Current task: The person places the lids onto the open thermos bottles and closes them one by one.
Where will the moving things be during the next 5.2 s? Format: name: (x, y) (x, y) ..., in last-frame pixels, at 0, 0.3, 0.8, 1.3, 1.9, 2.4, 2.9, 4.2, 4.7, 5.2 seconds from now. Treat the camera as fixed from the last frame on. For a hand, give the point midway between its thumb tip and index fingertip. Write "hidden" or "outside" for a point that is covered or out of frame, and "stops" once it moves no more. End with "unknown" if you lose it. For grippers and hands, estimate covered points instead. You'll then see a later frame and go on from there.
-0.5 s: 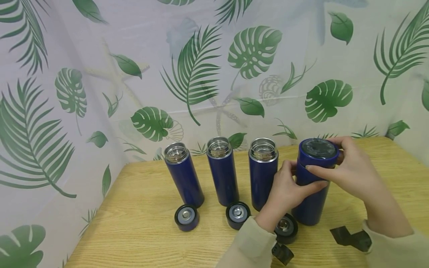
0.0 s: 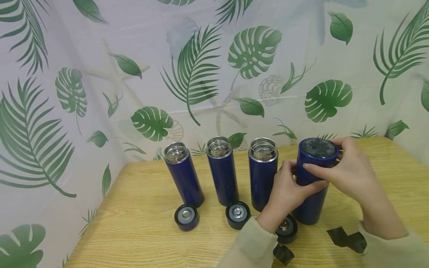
blue thermos bottle: (310, 191) (311, 190) (311, 190) (310, 190) (310, 189) (308, 182) (309, 178) stops
blue thermos lid: (317, 153) (319, 153) (319, 153) (318, 153) (317, 151) (314, 146) (316, 142) stops
left hand: (311, 171) (312, 171) (311, 171) (311, 171) (311, 169) (306, 164) (306, 162) (290, 160) (278, 177) (266, 184)
right hand: (317, 152) (318, 152) (316, 152) (316, 151) (315, 155) (315, 146) (315, 142) (330, 136) (316, 150) (296, 170)

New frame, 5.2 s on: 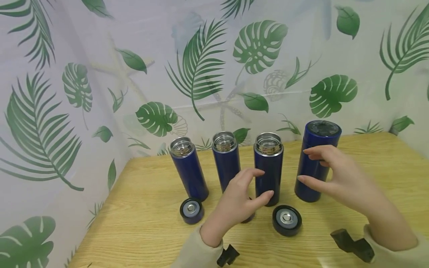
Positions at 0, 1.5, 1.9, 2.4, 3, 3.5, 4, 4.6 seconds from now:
blue thermos lid: (287, 220) (287, 220) (286, 220) (285, 221) (284, 221) (285, 220) (286, 206) (290, 193)
left hand: (271, 178) (276, 189) stops
right hand: (301, 164) (278, 200) (279, 207) (277, 212) (283, 216) (284, 212) (287, 201) (290, 188)

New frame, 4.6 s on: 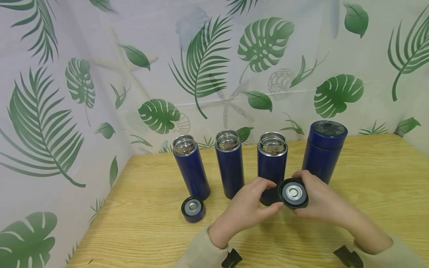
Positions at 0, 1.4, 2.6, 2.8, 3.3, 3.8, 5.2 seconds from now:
blue thermos bottle: (271, 168) (271, 168) (271, 168) (271, 168) (272, 169) (272, 169) (276, 180)
blue thermos lid: (294, 194) (312, 165) (312, 138) (311, 139) (311, 139) (311, 137) (308, 137)
left hand: (280, 190) (272, 177) (264, 148) (264, 146) (271, 149) (273, 151) (278, 166)
right hand: (294, 188) (311, 163) (311, 137) stops

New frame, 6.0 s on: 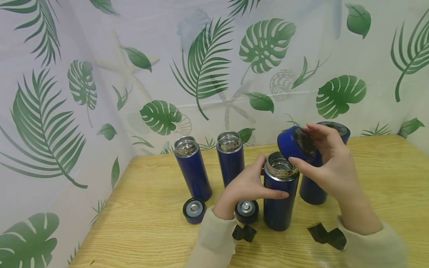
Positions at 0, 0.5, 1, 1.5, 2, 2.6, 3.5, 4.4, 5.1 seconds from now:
blue thermos lid: (297, 145) (289, 151) (283, 159) stops
right hand: (299, 144) (293, 147) (285, 154) (284, 156) (286, 153) (284, 154) stops

